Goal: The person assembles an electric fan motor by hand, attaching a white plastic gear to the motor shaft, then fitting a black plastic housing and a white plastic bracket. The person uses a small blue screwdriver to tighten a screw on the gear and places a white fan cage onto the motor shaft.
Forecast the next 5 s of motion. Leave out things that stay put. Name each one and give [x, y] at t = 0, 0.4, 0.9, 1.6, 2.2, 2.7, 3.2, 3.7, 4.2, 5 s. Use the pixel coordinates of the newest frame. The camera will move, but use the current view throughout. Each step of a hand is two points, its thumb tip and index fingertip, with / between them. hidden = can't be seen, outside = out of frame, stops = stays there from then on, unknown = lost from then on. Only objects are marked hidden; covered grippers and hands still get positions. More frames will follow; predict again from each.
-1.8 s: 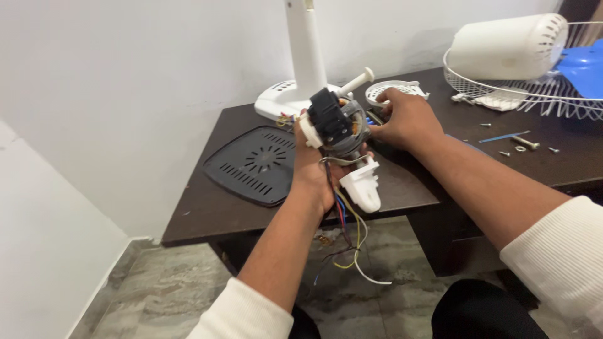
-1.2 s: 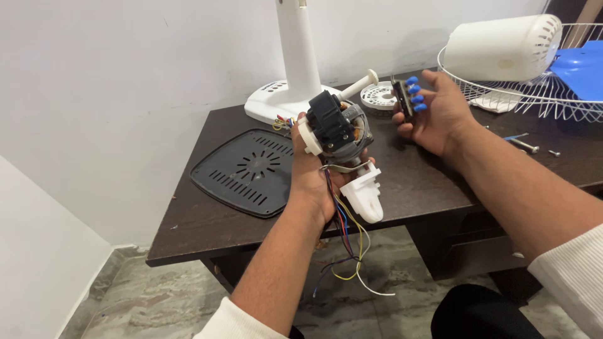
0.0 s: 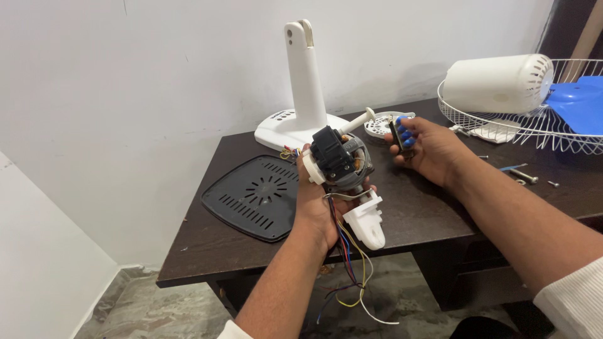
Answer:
switch block with blue buttons: [401, 136] [393, 143] [389, 139] [389, 137] [401, 135] [408, 135] [396, 138] [399, 139] [408, 135] [411, 139]
right hand: [404, 118]/[396, 127] [390, 132]/[381, 138] [392, 136]/[378, 132] [396, 134]/[382, 128] [402, 122]/[393, 126] [405, 118]/[401, 126] [395, 140]/[388, 135] [395, 131]/[386, 131] [407, 121]/[398, 122] [402, 141]/[414, 130]

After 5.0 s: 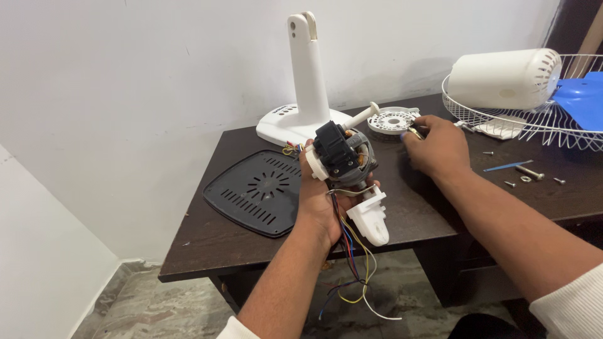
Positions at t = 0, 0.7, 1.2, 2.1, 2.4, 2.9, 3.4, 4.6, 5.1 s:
switch block with blue buttons: [416, 134] [448, 148] stops
right hand: [407, 136]/[419, 125] [422, 111]/[413, 102] [419, 121]/[402, 126] [403, 139]/[407, 123] [399, 138]/[399, 127] [390, 143]/[385, 144] [387, 145]/[384, 148] [405, 137]/[392, 146] [399, 140]/[389, 157]

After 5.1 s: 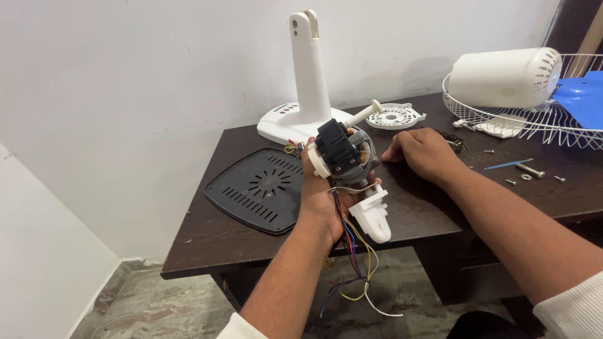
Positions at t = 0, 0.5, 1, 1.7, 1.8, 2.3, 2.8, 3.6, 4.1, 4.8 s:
fan motor assembly with wires: [345, 154] [343, 156] [345, 155] [356, 150] [367, 145] [413, 142] [398, 138] [387, 146] [361, 164] [395, 144]
left hand: [306, 140]/[356, 152] [305, 140]/[351, 146] [307, 139]/[355, 150] [317, 135]/[355, 146] [330, 128]/[361, 148] [386, 115]/[394, 144] [359, 119]/[386, 135] [310, 126]/[305, 139] [293, 133]/[290, 103] [423, 125]/[395, 110]
right hand: [399, 139]/[389, 156] [402, 201]/[385, 175] [405, 203]/[390, 178] [406, 201]/[392, 177] [403, 201]/[394, 177] [408, 182]/[411, 190] [398, 180]/[435, 119] [380, 141]/[396, 130] [344, 188]/[367, 152] [398, 132]/[418, 90]

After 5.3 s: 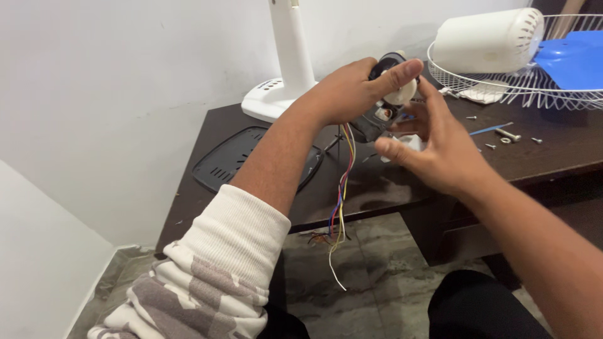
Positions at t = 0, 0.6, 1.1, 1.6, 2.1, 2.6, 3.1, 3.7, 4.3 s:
left hand: [419, 71]/[387, 98] [416, 69]/[380, 94] [420, 95]/[382, 87] [422, 85]/[383, 91] [424, 78]/[386, 90] [415, 69]/[380, 97] [405, 63]/[360, 103] [404, 68]/[359, 93] [410, 101]/[360, 90]
right hand: [381, 150]/[422, 78] [367, 159]/[410, 104] [368, 162]/[410, 109] [488, 153]/[506, 133] [502, 166]/[498, 143] [497, 165]/[495, 142] stops

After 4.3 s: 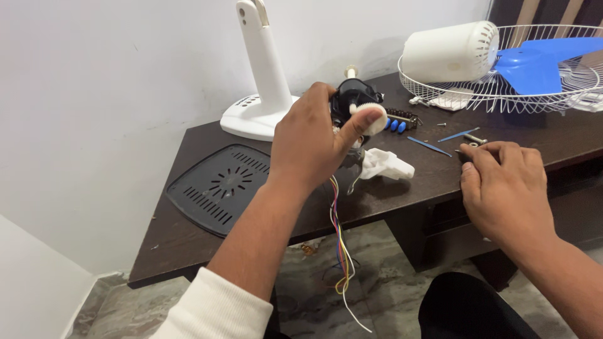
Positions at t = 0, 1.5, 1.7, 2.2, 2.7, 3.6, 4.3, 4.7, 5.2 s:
fan motor assembly with wires: [355, 121] [343, 150] [356, 159] [345, 167] [347, 167] [334, 153] [310, 157] [309, 158] [321, 158]
round white perforated motor cover: hidden [350, 101] [350, 101] [350, 101] [350, 101] [350, 101] [346, 99] [369, 26] [328, 84]
left hand: [377, 116]/[332, 105] [359, 179]/[328, 137] [362, 196]/[342, 151] [358, 206]/[315, 153] [346, 141]/[318, 176] [349, 185]/[303, 135] [338, 180]/[273, 127] [336, 175]/[289, 139] [350, 183]/[302, 138]
right hand: [468, 167]/[466, 149] [469, 170]/[474, 144] [461, 171]/[479, 138] [365, 135]/[358, 116] [370, 147]/[356, 134] [390, 121]/[367, 100] [359, 115]/[359, 108] outside [310, 40]/[301, 51]

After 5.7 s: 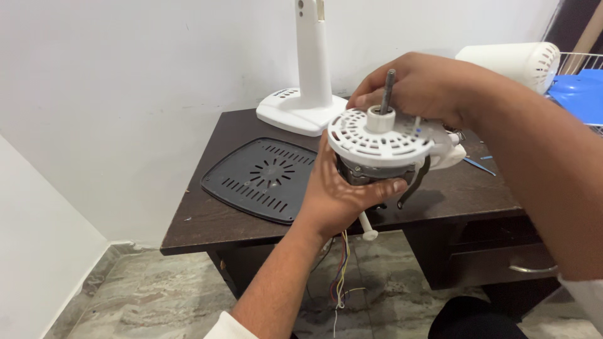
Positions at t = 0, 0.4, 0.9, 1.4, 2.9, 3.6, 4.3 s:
fan motor assembly with wires: [371, 170] [369, 172] [359, 183] [366, 202] [388, 167] [389, 164] [390, 163]
round white perforated motor cover: [381, 136] [373, 135] [381, 149] [379, 161] [391, 172] stops
left hand: [411, 188]/[356, 120] [412, 190]/[343, 113] [408, 197]/[388, 150] [386, 198]/[374, 161] [394, 227]/[359, 144] [392, 224]/[360, 145] [405, 236]/[350, 114]
right hand: [361, 107]/[361, 110] [380, 130]/[384, 90] [387, 188]/[383, 116] [383, 219]/[392, 109] [389, 246]/[425, 103] [390, 239]/[425, 104] [390, 238]/[427, 101]

